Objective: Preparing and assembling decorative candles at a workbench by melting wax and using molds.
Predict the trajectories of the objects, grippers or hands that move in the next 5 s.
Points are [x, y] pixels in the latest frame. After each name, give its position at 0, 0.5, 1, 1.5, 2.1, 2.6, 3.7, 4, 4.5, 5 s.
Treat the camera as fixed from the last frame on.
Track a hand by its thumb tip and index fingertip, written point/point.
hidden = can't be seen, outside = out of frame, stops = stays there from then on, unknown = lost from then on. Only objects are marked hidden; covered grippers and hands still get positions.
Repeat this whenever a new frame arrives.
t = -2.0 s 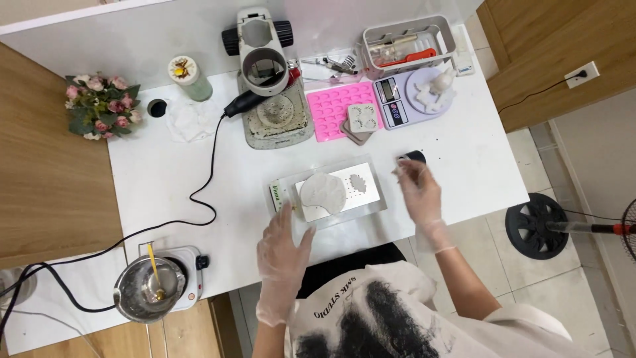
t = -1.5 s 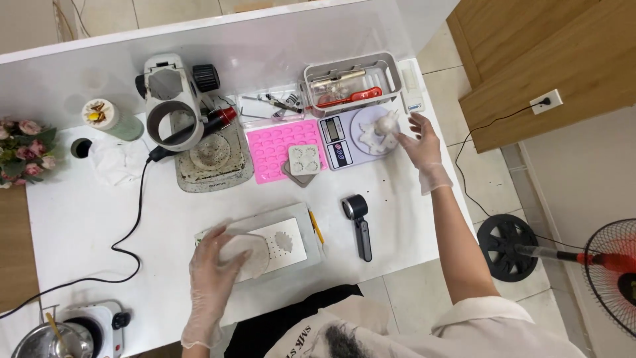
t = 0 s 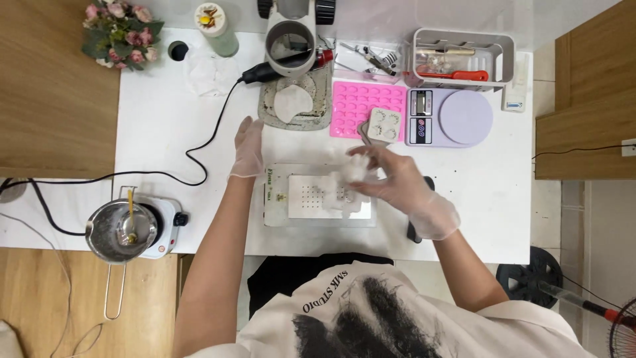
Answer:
white wax figurine with leaves: [346, 185] [306, 187] [312, 193] stops
white wax leaf: [342, 205] [342, 205] [342, 205] [342, 205] [342, 205] [342, 205] [352, 202] [356, 213] [336, 225] [339, 225]
left hand: [257, 122]/[249, 117] [81, 351]/outside unknown
right hand: [350, 186]/[353, 151] [297, 204]/[297, 171] [306, 193]/[316, 166] [256, 286]/[255, 277] [314, 241]/[310, 213] [320, 244]/[310, 217] [347, 207]/[361, 194] [359, 210]/[365, 204] [340, 231]/[348, 220] [345, 229]/[350, 220]

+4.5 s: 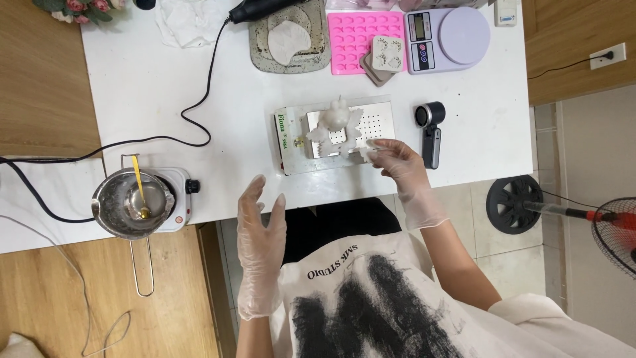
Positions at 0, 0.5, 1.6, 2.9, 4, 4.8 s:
white wax leaf: [367, 151] [370, 150] [356, 150] [355, 147] [359, 146] [378, 127]
left hand: [282, 200]/[261, 178] [296, 201]/[276, 182] [323, 198]/[311, 179] [346, 177]/[340, 150] [332, 171]/[349, 140] [127, 238]/[161, 236]
right hand: [373, 156]/[377, 146] [377, 153]/[380, 145] [361, 154]/[367, 146] [369, 151]/[376, 140] [370, 148]/[375, 135] [398, 119]/[406, 111]

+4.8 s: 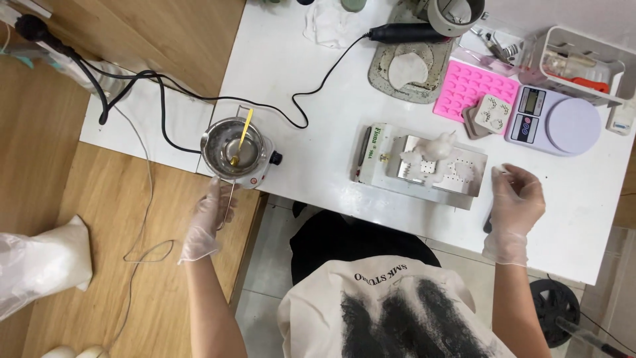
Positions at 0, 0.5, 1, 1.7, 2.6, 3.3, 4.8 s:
steel melting pot with wire handle: [234, 148] [310, 159] [374, 176] [410, 191] [397, 188] [282, 160] [234, 157]
long gold spoon: [243, 135] [243, 135] [399, 164] [444, 193] [492, 188] [496, 188] [258, 155]
left hand: [215, 178]/[236, 189] [305, 205]/[302, 221] [357, 229]/[344, 247] [385, 243]/[372, 257] [378, 240]/[370, 254] [289, 205]/[291, 225] [251, 190]/[255, 206]
right hand: [494, 173]/[504, 170] [405, 182]/[422, 154] [428, 151]/[421, 151] [484, 183]/[468, 189] [528, 188]/[512, 192] [531, 189]/[515, 191] [469, 170]/[487, 164]

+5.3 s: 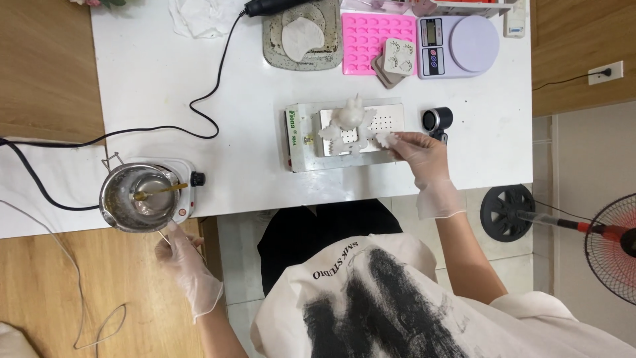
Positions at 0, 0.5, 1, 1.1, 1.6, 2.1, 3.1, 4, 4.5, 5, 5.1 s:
white wax leaf: [386, 140] [365, 150] [359, 152] [359, 150] [363, 149] stops
small white wax petal: hidden hidden hidden hidden hidden hidden [395, 143] [398, 142] [402, 139] [419, 133] [420, 133]
left hand: [172, 223]/[178, 234] [147, 245]/[117, 262] [351, 180]/[345, 157] [354, 178]/[352, 149] [360, 176]/[371, 145] [355, 173]/[368, 147] [353, 173]/[356, 143] [364, 171]/[368, 144] [359, 178]/[361, 147] [365, 181]/[367, 152] [368, 180]/[370, 148]
right hand: [396, 137]/[396, 135] [374, 151]/[377, 152] [370, 151]/[375, 152] [369, 151]/[374, 152] [372, 151]/[374, 152] [372, 150]/[375, 151] [404, 132]/[397, 143] [408, 132]/[400, 143] [417, 128]/[408, 138] [432, 120]/[421, 131] [433, 121]/[422, 131]

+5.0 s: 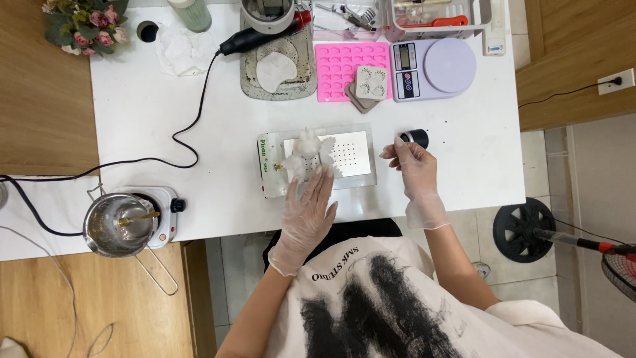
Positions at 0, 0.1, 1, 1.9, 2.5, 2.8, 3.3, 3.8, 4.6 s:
small white wax petal: [387, 153] [388, 153] [392, 101] [374, 80] [394, 77] [393, 114] [330, 208] [320, 227] [315, 216]
left hand: [334, 202]/[330, 174] [337, 200]/[332, 170] [341, 200]/[336, 169] [320, 209]/[309, 186] [299, 207]/[284, 186] [288, 205]/[270, 183] [316, 228]/[316, 209] [318, 232]/[321, 207] [310, 218]/[304, 195]
right hand: [398, 140]/[389, 151] [399, 140]/[390, 151] [396, 96]/[397, 99] [373, 79]/[383, 76] [400, 75]/[403, 76] [400, 109]/[400, 111] [344, 214]/[339, 200] [324, 220]/[321, 213] [325, 216]/[327, 210]

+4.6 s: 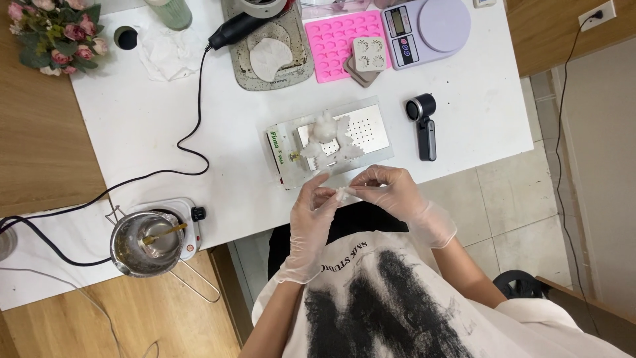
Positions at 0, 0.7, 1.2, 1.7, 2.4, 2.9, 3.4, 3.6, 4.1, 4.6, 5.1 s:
small white wax petal: [344, 194] [332, 152] [359, 141] [347, 179] [359, 179] [354, 177] [351, 162] [349, 155] [342, 151] stops
left hand: [341, 196]/[330, 175] [322, 182]/[303, 157] [330, 183]/[315, 153] [352, 189]/[343, 168] [357, 182]/[359, 182] [357, 184]/[354, 183] [349, 165]/[344, 161] [349, 154]/[341, 152] [337, 150]/[326, 150] [333, 149]/[325, 154] [331, 154]/[322, 156]
right hand: [354, 192]/[354, 186] [343, 151]/[349, 150] [367, 143]/[371, 139] [360, 174]/[358, 166] [370, 184]/[367, 177] [368, 183]/[366, 178] [365, 169]/[366, 164] [360, 163]/[361, 158] [374, 152]/[370, 145] [360, 173]/[344, 146] [360, 180]/[348, 146]

